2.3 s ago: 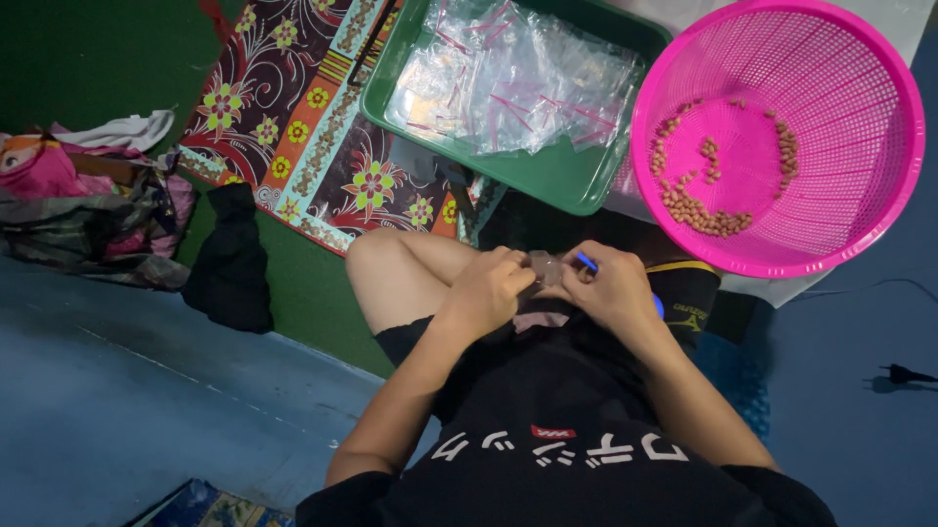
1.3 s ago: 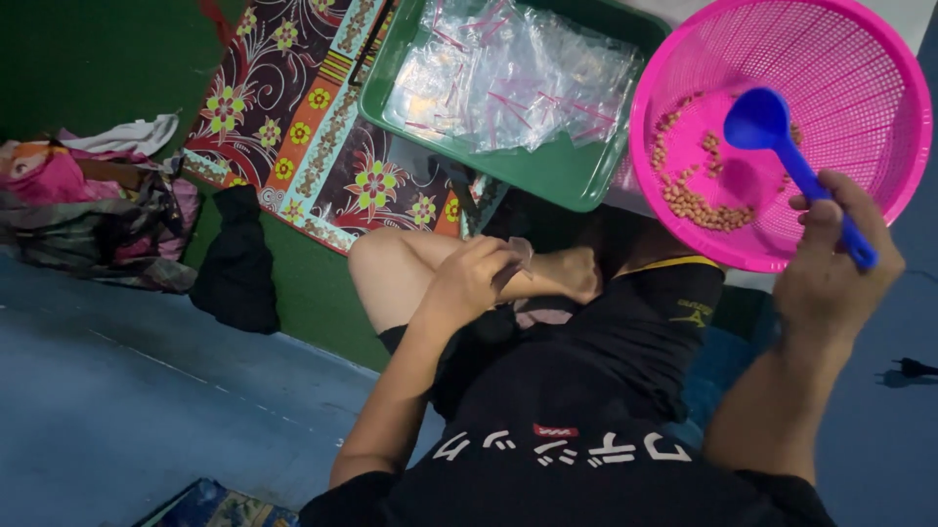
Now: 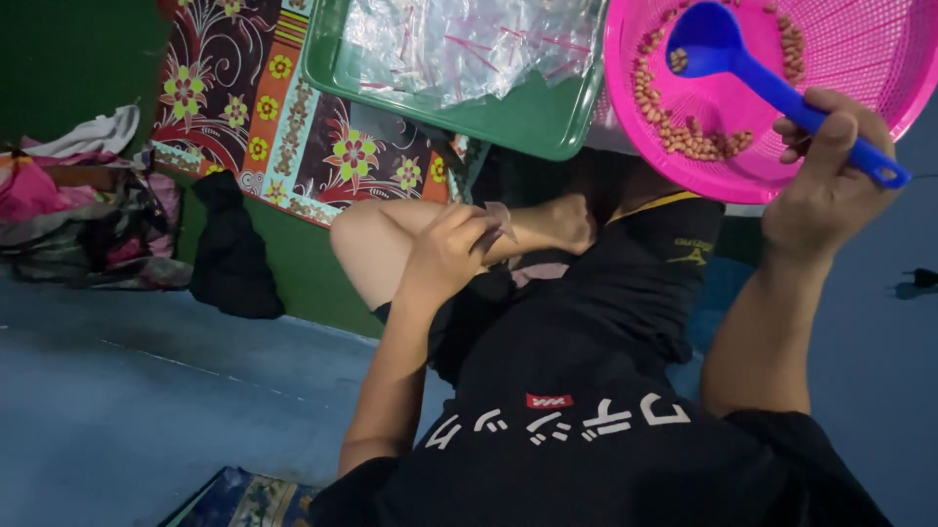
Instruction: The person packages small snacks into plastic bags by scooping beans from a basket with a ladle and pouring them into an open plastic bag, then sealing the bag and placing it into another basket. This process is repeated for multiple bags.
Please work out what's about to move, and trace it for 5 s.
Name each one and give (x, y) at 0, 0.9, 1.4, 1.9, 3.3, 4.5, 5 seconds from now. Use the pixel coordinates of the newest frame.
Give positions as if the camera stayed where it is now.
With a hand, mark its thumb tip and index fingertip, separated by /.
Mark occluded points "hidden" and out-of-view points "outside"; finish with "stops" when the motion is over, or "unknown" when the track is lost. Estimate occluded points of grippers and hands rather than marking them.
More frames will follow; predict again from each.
blue plastic ladle: (771, 89) (775, 89) (770, 94) (719, 93) (628, 241) (569, 253) (770, 212)
small clear zip bag: (498, 221) (497, 221) (496, 215) (481, 115) (497, 193) (511, 251) (835, 90)
left hand: (494, 237)/(497, 224) (492, 236)/(495, 225) (494, 229)/(493, 218) (468, 129)/(453, 111) (498, 189)/(486, 184) (509, 256)/(504, 253) (517, 236)/(509, 204)
right hand: (841, 123)/(814, 97) (829, 119)/(812, 98) (851, 131)/(822, 106) (808, 122)/(773, 99) (610, 207)/(599, 185) (529, 256)/(530, 254) (836, 159)/(840, 160)

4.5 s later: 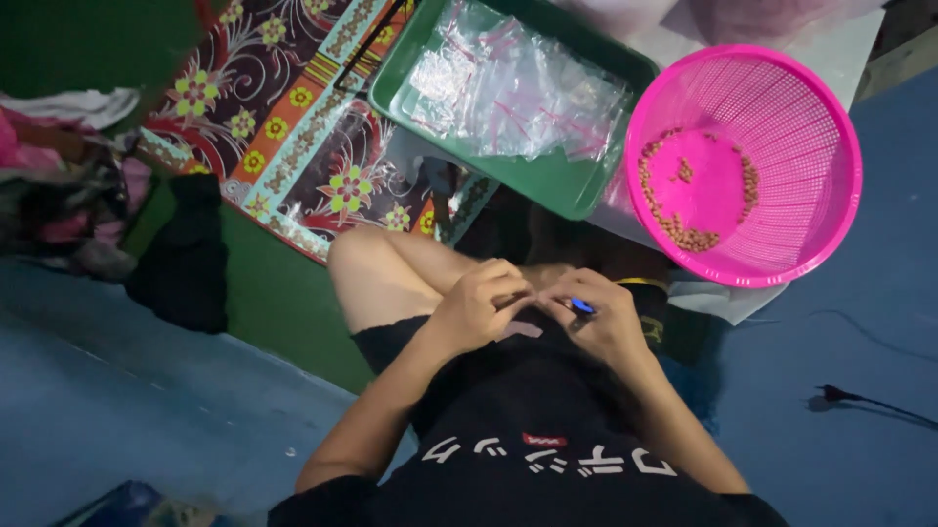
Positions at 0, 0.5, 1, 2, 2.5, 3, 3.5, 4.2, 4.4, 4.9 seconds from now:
blue plastic ladle: (583, 307) (750, 303) (669, 309) (544, 320) (540, 319) (583, 287) (584, 285) stops
small clear zip bag: (533, 296) (802, 222) hidden hidden hidden hidden hidden hidden hidden hidden
small clear zip bag: hidden hidden hidden (511, 146) (509, 138) (537, 180) (540, 285) stops
left hand: (533, 299)/(529, 295) (523, 290)/(521, 261) (514, 305)/(516, 263) (497, 165)/(493, 136) (486, 146)/(491, 132) (516, 196)/(516, 169) (531, 293)/(549, 268) (527, 293)/(524, 260) (529, 291)/(525, 271) (531, 292)/(531, 278)
right hand: (546, 304)/(549, 302) (800, 271)/(803, 271) (935, 36)/(931, 51) (522, 338)/(522, 324) (522, 340)/(525, 327) (541, 302)/(552, 260) (539, 293)/(556, 244) (554, 291)/(555, 279) (554, 288)/(560, 263) (551, 292)/(549, 281)

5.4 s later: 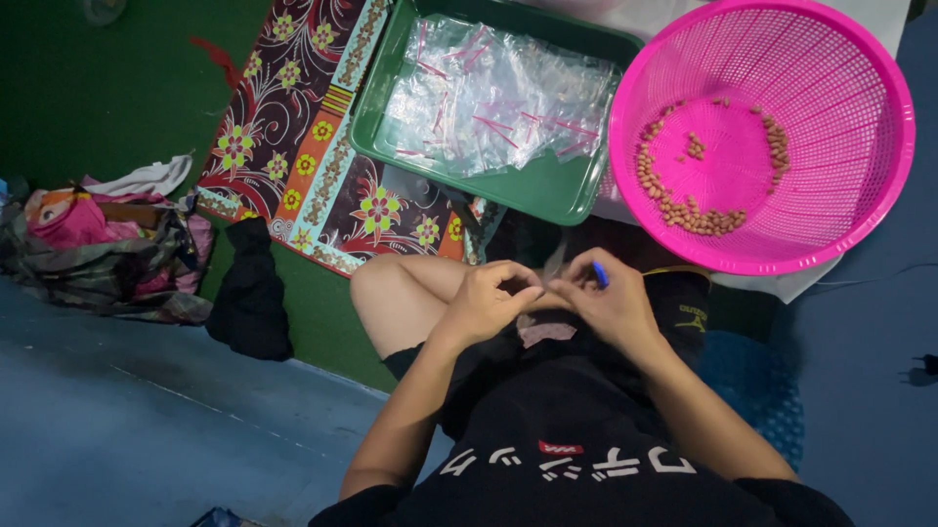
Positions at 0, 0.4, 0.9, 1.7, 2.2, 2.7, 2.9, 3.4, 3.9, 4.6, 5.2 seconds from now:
blue plastic ladle: (601, 275) (591, 284) (595, 282) (581, 285) (579, 283) (601, 275) (629, 291) (808, 182) (738, 209) (761, 209) (700, 232)
small clear zip bag: (551, 269) (537, 269) (535, 270) (549, 288) (548, 294) (537, 290) (527, 282) (524, 281) (525, 293) (523, 287) (508, 261)
left hand: (540, 295)/(535, 288) (537, 303)/(536, 295) (540, 298)/(538, 293) (535, 315)/(534, 305) (528, 300)/(538, 301) (522, 291)/(528, 298) (517, 292)/(517, 291) (518, 295)/(521, 285) (518, 295)/(521, 283) (520, 295)/(520, 281) (505, 272)/(496, 257)
right hand: (551, 289)/(569, 274) (540, 302)/(553, 290) (546, 293)/(550, 285) (561, 298)/(571, 297) (557, 298)/(561, 292) (582, 273)/(572, 275) (671, 259)/(625, 264) (836, 221)/(839, 196) (755, 229)/(758, 210) (821, 232)/(794, 209) (780, 259)/(747, 238)

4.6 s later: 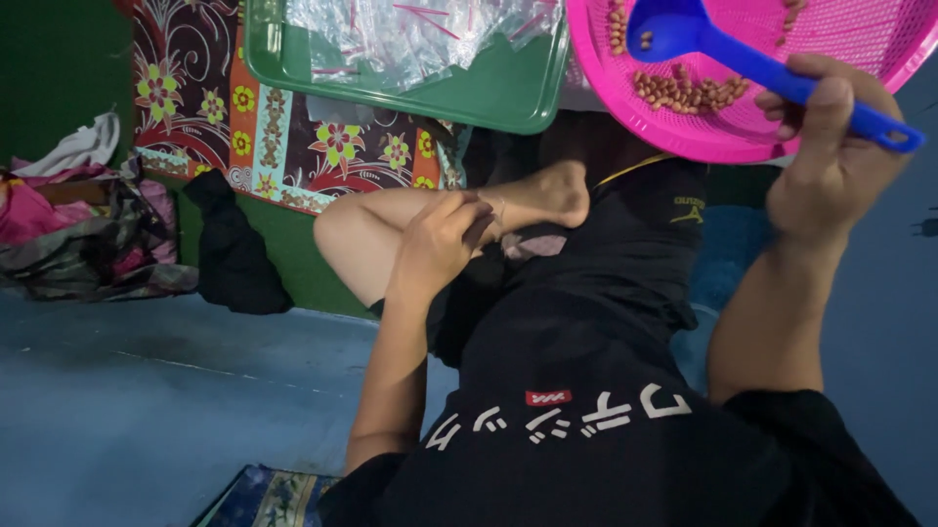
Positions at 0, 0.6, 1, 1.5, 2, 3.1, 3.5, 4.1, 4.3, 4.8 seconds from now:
blue plastic ladle: (759, 69) (684, 114) (563, 150) (520, 190) (691, 68) (735, 51) (744, 51) (755, 43) (754, 49) (580, 141)
small clear zip bag: (491, 214) (465, 189) (453, 177) (450, 173) (451, 179) (460, 180) (463, 179) (463, 182) (463, 183) (457, 168)
left hand: (489, 223)/(487, 208) (465, 203)/(450, 188) (456, 184)/(426, 171) (448, 179)/(415, 163) (449, 185)/(422, 177) (457, 192)/(434, 176) (458, 192)/(438, 177) (459, 194)/(437, 179) (460, 196)/(438, 180) (457, 177)/(429, 165)
right hand: (835, 87)/(801, 61) (782, 133)/(741, 112) (643, 186)/(625, 151) (558, 247)/(556, 220) (737, 166)/(729, 118) (803, 93)/(787, 62) (795, 92)/(783, 61) (805, 88)/(795, 55) (838, 110)/(818, 71) (668, 196)/(652, 164)

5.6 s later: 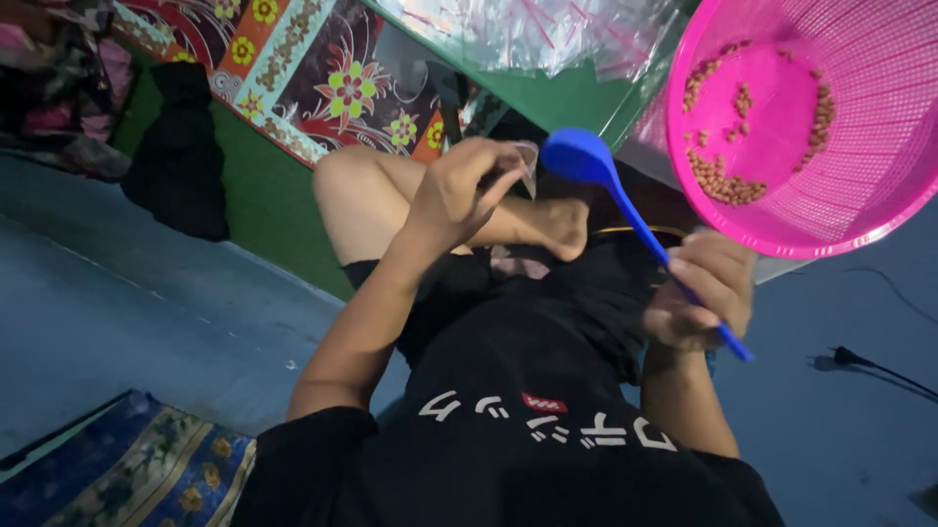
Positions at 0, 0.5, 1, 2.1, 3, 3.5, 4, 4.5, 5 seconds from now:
blue plastic ladle: (640, 228) (603, 226) (601, 227) (598, 233) stops
small clear zip bag: (523, 165) (543, 214) (547, 218) (549, 225) stops
left hand: (523, 170)/(515, 164) (533, 223)/(524, 215) (539, 228)/(541, 210) (543, 227)/(548, 219) stops
right hand: (702, 324)/(666, 259) (555, 237)/(567, 198) (555, 234)/(557, 221) stops

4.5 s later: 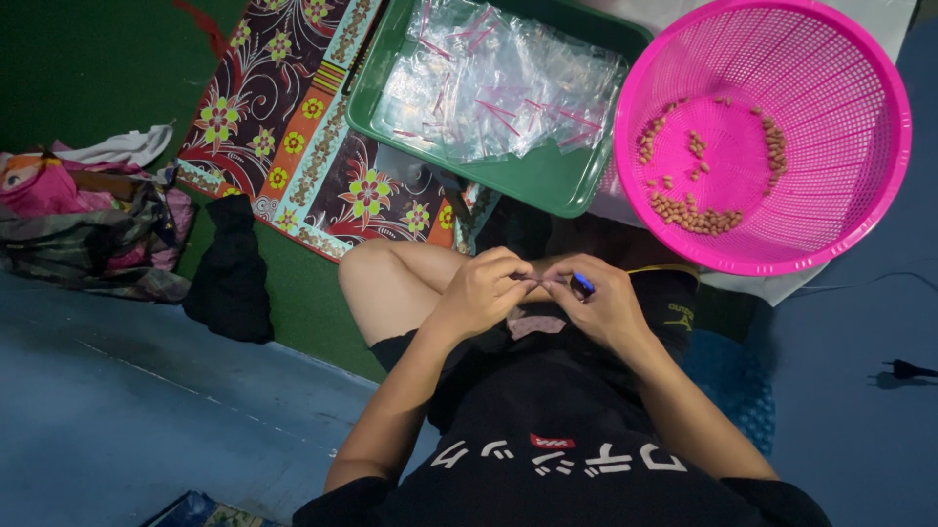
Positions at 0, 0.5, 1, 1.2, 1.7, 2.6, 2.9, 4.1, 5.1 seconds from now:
blue plastic ladle: (582, 284) (582, 284) (582, 285) (582, 285) (587, 289) (768, 224) (863, 189) (645, 315) (635, 299)
left hand: (529, 283)/(534, 276) (529, 284)/(533, 277) (529, 284)/(533, 278) (529, 285)/(535, 278) (524, 289)/(529, 283) (545, 339)/(541, 332) outside/(582, 499) (574, 338)/(578, 335) (507, 122)/(511, 115)
right hand: (548, 285)/(548, 278) (547, 285)/(548, 278) (548, 286)/(549, 280) (548, 286)/(549, 279) (549, 294)/(552, 290) outside (769, 214)/(768, 175) (617, 328)/(640, 355) (609, 306)/(626, 338)

